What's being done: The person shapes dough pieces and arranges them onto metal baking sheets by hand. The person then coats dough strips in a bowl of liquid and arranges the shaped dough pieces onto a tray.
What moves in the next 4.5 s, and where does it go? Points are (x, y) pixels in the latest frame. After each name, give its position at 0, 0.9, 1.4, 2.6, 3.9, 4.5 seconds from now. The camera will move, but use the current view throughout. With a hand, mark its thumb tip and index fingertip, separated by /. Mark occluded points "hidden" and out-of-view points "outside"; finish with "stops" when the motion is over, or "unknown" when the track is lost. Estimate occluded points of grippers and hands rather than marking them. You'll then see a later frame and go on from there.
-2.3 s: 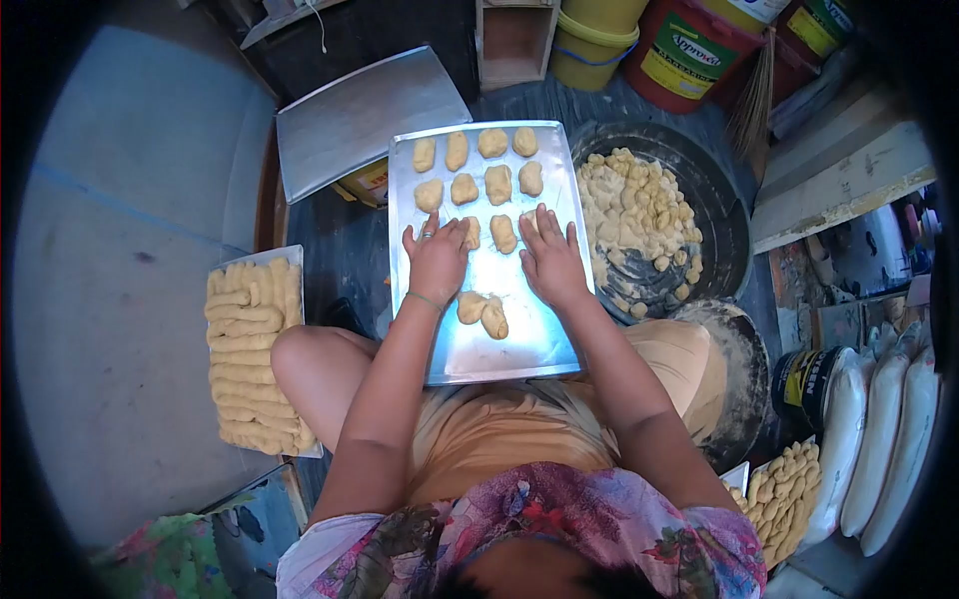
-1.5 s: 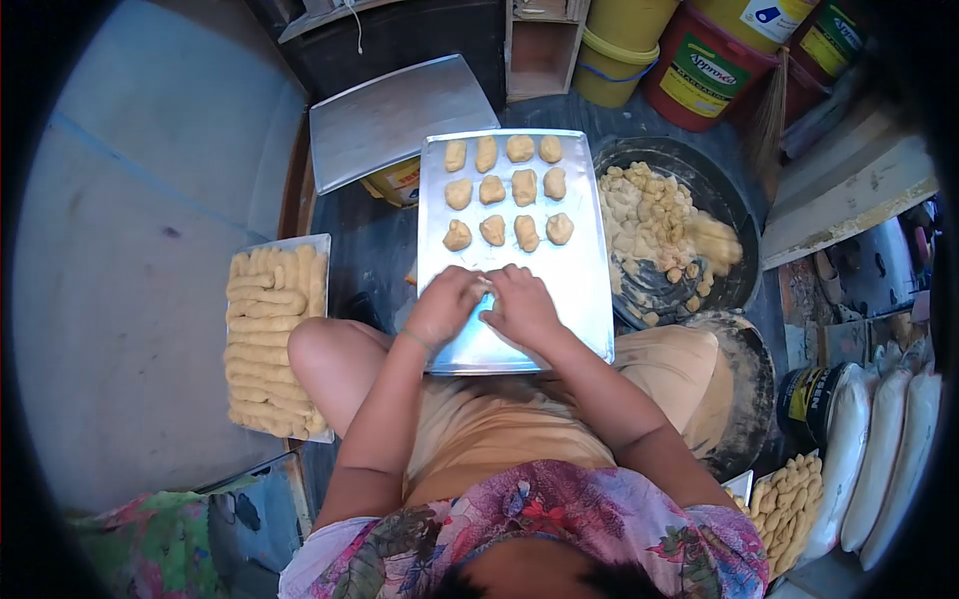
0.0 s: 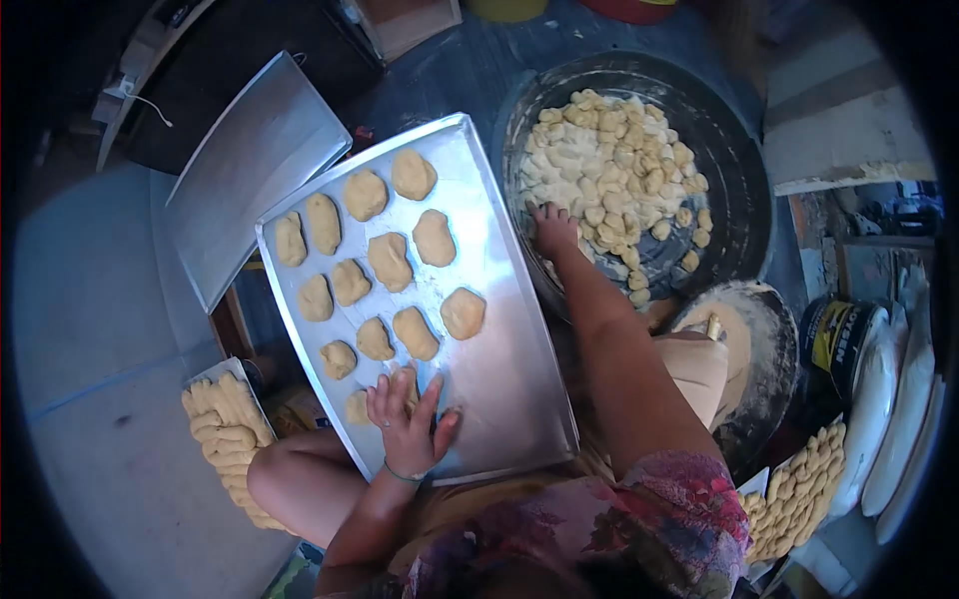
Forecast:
metal baking sheet with rows of dough: (417, 307) (415, 304) (414, 301) (414, 338) stops
oval dough piece: (406, 386) (408, 386) (409, 387) (397, 412) (393, 410) (398, 403)
left hand: (451, 414)/(434, 384) (453, 413)/(434, 383) (452, 410)/(439, 381) (411, 456)/(403, 438) (438, 418)/(425, 399) (410, 401)/(398, 380)
right hand: (534, 237)/(533, 203) (552, 219)/(556, 187) (539, 223)/(535, 199) (466, 476)/(431, 451) (486, 409)/(487, 380) (446, 434)/(433, 414)

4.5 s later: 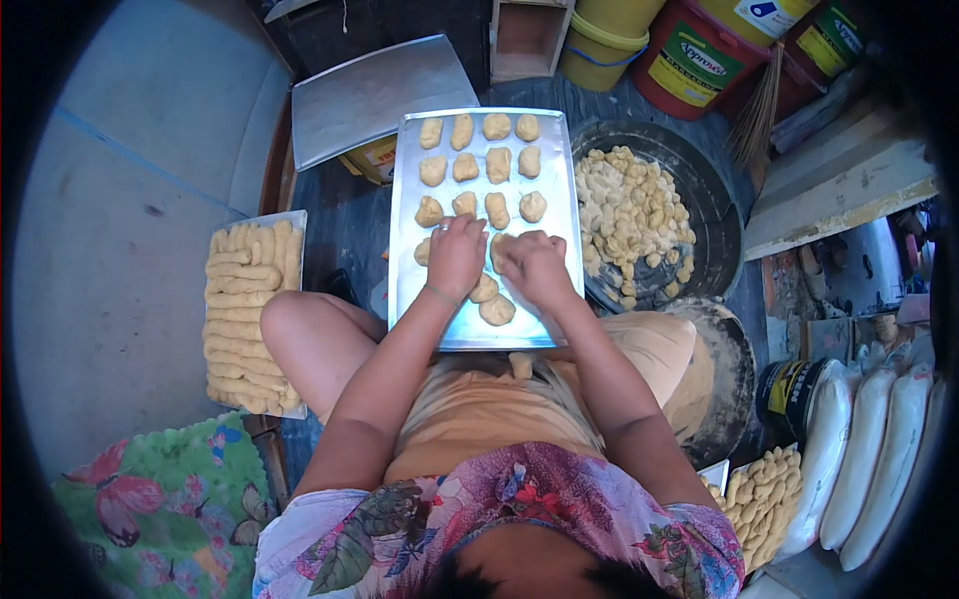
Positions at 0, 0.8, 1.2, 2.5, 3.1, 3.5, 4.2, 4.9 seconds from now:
small round dough piece: (482, 288) (490, 282) (483, 281) (421, 301) (436, 305) stops
round dough piece: (496, 308) (496, 308) (496, 308) (496, 308) (496, 308) (473, 304) stops
lumpy dough piece: (520, 364) hidden hidden (509, 376) (489, 309) (497, 307) stops
left hand: (486, 237)/(483, 221) (480, 304)/(482, 286) (470, 311)/(472, 296) (429, 303)/(417, 293) (445, 303)/(439, 289) (478, 315)/(478, 300) (437, 261)/(434, 241) (456, 303)/(461, 293)
right hand: (504, 265)/(500, 249) (541, 388)/(527, 382) (507, 353)/(495, 342) (527, 386)/(509, 385) (494, 325)/(485, 302) (491, 317)/(498, 295) (519, 261)/(525, 232) (502, 324)/(490, 301)

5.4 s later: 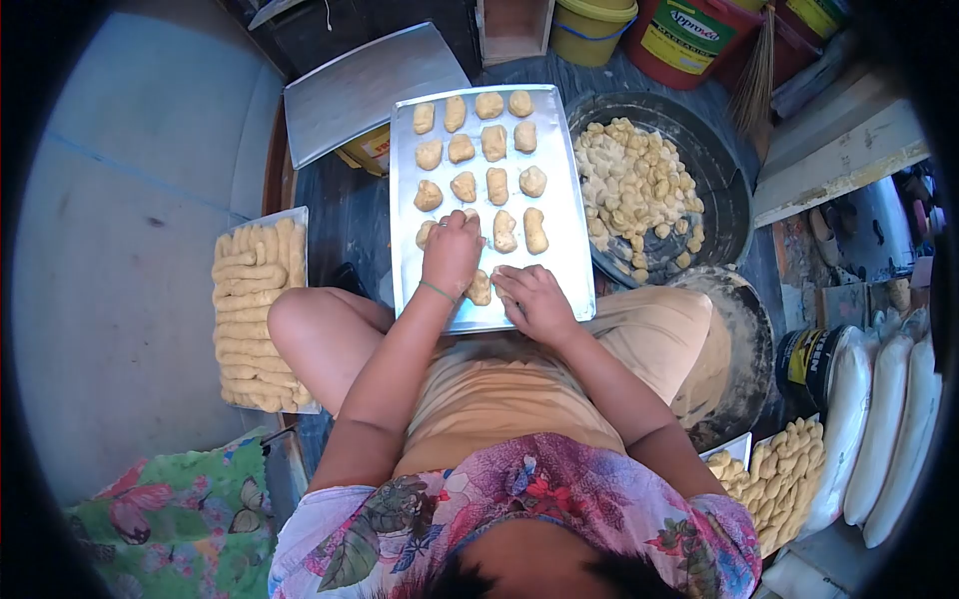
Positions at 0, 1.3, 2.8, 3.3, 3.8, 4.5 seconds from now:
metal baking sheet with rows of dough: (487, 205) (487, 205) (493, 184) (494, 182) (495, 192) (484, 205)
lumpy dough piece: (508, 282) (509, 281) hidden hidden (525, 260) (514, 283)
left hand: (481, 242)/(477, 224) (448, 279)/(446, 256) (560, 293)/(567, 266) (555, 279)/(561, 258) (536, 278)/(543, 259) (514, 298)/(520, 278)
right hand: (508, 303)/(496, 278) (502, 299)/(497, 272) (584, 241)/(596, 244) (621, 192)/(624, 189) (584, 212)/(576, 201) (554, 285)/(551, 272)

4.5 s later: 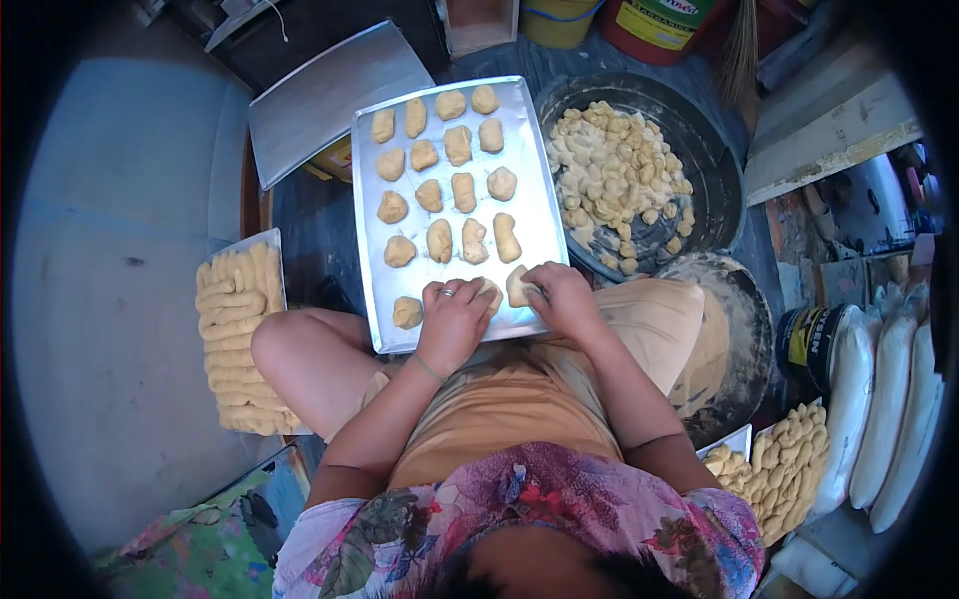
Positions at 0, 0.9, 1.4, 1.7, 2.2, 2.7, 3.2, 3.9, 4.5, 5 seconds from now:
left hand: (489, 313)/(493, 292) (465, 313)/(462, 289) (453, 307)/(450, 283) (456, 304)/(454, 280) (454, 307)/(453, 284) (458, 305)/(457, 282) (460, 305)/(460, 284) (305, 268)/(294, 252) (284, 177)/(287, 184) (250, 166)/(263, 158)
right hand: (530, 295)/(527, 281) (502, 238)/(504, 211) (494, 187)/(499, 162) (386, 541)/(323, 497) outside (472, 596)/(471, 571) (424, 581)/(443, 566) (388, 425)/(410, 405) (337, 393)/(319, 369) (342, 349)/(333, 336)

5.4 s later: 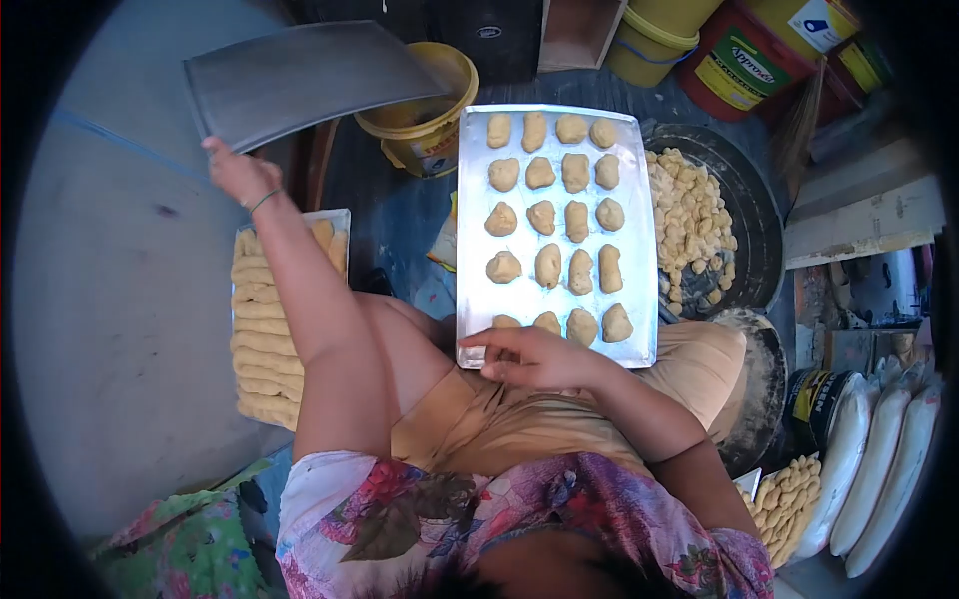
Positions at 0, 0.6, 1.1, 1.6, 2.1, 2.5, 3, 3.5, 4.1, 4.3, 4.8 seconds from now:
empty metal baking sheet: (307, 78) (504, 322) (575, 248) (602, 272) (623, 277) (611, 251) (701, 238) (648, 192) (643, 151) (650, 147) (632, 150)
left hand: (204, 141)/(226, 135) (145, 298)/(183, 253) (318, 133)/(405, 117) (484, 252)/(467, 232) (478, 251)/(458, 227) (476, 258)/(456, 230) (533, 231)/(521, 196) (669, 153)/(656, 134) stops
right hand: (486, 373)/(464, 345) (755, 276)/(790, 226) (727, 258)/(707, 260) (661, 278)/(657, 282) (684, 245)/(711, 203) (541, 211)/(565, 173) (620, 196)/(618, 164) (667, 236)/(683, 226) (704, 234)/(719, 248) (624, 228)/(637, 216) (665, 243)/(688, 258)

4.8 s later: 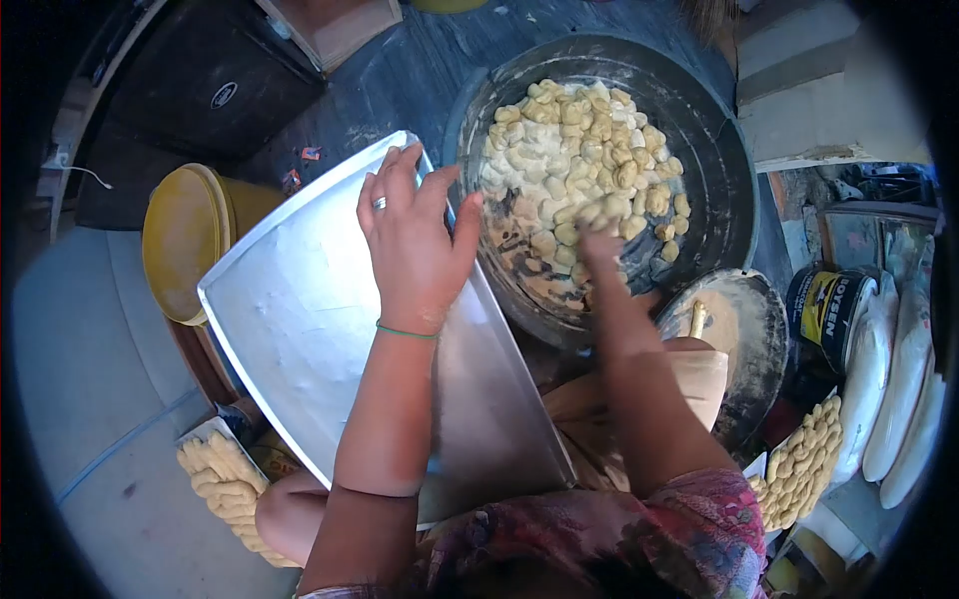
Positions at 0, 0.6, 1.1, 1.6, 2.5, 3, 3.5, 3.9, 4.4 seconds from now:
right hand: (579, 216)/(619, 216) (580, 245)/(596, 221) (511, 158)/(522, 118) (529, 155)/(552, 137) (518, 198)/(528, 180) (557, 136)/(560, 134) (537, 148)/(528, 153) (537, 177)/(536, 166) (572, 173)/(576, 167)

